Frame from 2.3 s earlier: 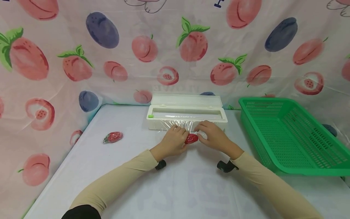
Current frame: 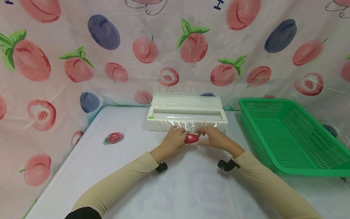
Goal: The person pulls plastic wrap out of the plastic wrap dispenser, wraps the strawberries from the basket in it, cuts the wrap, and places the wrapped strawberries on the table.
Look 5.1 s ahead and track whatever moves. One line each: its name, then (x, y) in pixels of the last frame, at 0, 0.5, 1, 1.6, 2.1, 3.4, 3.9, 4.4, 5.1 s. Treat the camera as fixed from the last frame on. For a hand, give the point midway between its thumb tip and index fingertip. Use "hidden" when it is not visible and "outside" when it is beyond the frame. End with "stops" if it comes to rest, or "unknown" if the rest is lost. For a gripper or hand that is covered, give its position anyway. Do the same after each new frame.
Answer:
red strawberry: (191, 139) (191, 139) (191, 137) (191, 132) (192, 128) (190, 128) (189, 132) stops
clear plastic wrap sheet: (188, 127) (188, 126) (188, 127) (191, 127) (191, 124) (191, 124) (188, 126) (189, 127) (180, 131)
left hand: (189, 139) (189, 138) (188, 137) (189, 132) (189, 128) (185, 126) (184, 130) (184, 132) (180, 135)
right hand: (197, 139) (195, 140) (194, 139) (194, 132) (195, 126) (196, 129) (196, 132) (196, 134) (197, 135)

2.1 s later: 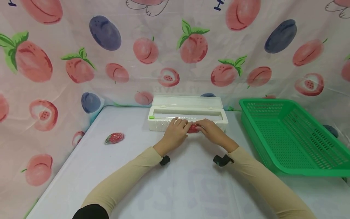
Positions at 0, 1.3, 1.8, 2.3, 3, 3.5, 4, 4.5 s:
clear plastic wrap sheet: (191, 123) (190, 123) (189, 126) (189, 127) (171, 132) stops
left hand: (190, 128) (186, 126) (185, 130) (185, 132) (180, 135) (159, 118) (158, 119) (157, 120)
right hand: (195, 127) (196, 129) (196, 132) (197, 134) (197, 135) (186, 125) (163, 121) (154, 124)

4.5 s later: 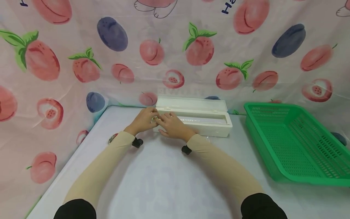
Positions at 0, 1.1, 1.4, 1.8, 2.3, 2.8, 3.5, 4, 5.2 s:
small green slide cutter: (155, 119) hidden hidden hidden hidden hidden hidden hidden (230, 124)
right hand: (158, 125) (159, 118) (161, 118) (167, 119) (166, 116) (169, 117) (186, 117) (203, 119) (228, 121)

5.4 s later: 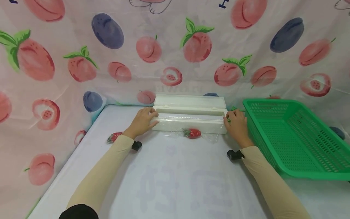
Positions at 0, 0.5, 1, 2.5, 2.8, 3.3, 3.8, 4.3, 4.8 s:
red strawberry: (193, 133) (193, 133) (194, 134) (193, 154) (193, 154) (194, 152) stops
clear plastic wrap sheet: (191, 133) (191, 133) (193, 132) (192, 145) stops
left hand: (159, 120) (173, 121) (191, 132) (187, 152) (187, 155) (188, 152) stops
right hand: (226, 118) (207, 127) (197, 134) (196, 154) (196, 155) (195, 154) (196, 150) stops

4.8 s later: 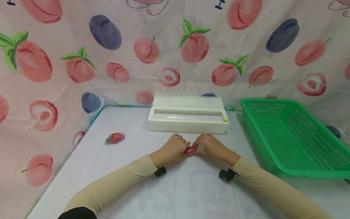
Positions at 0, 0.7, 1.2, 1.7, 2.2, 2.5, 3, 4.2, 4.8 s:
red strawberry: (190, 150) (189, 147) (188, 145) (189, 146) (187, 142) (187, 140) stops
clear plastic wrap sheet: (190, 147) (189, 146) (188, 145) (189, 145) (187, 142) stops
left hand: (188, 150) (186, 147) (185, 145) (185, 145) (184, 143) (185, 141) (183, 139) (179, 139) (186, 143)
right hand: (195, 150) (192, 145) (192, 145) (193, 146) (192, 142) stops

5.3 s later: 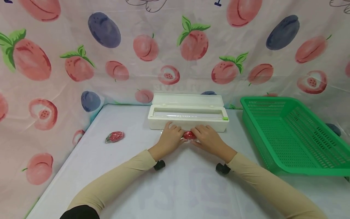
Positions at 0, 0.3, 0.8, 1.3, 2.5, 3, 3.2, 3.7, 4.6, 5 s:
red strawberry: (189, 135) (189, 134) (189, 133) (193, 127) (186, 133) (188, 135) (189, 135) (188, 135) (186, 132) (184, 133)
clear plastic wrap sheet: (188, 136) (189, 135) (188, 134) (192, 127) (186, 134) (188, 135) (189, 135) (188, 135) (186, 132) (184, 133)
left hand: (186, 136) (184, 135) (183, 135) (182, 135) (184, 134) (185, 134) (186, 135) (183, 134) (178, 131) (180, 135)
right hand: (192, 136) (192, 137) (192, 135) (196, 128) (188, 134) (189, 136) (191, 135) (192, 135) (190, 135) (187, 134)

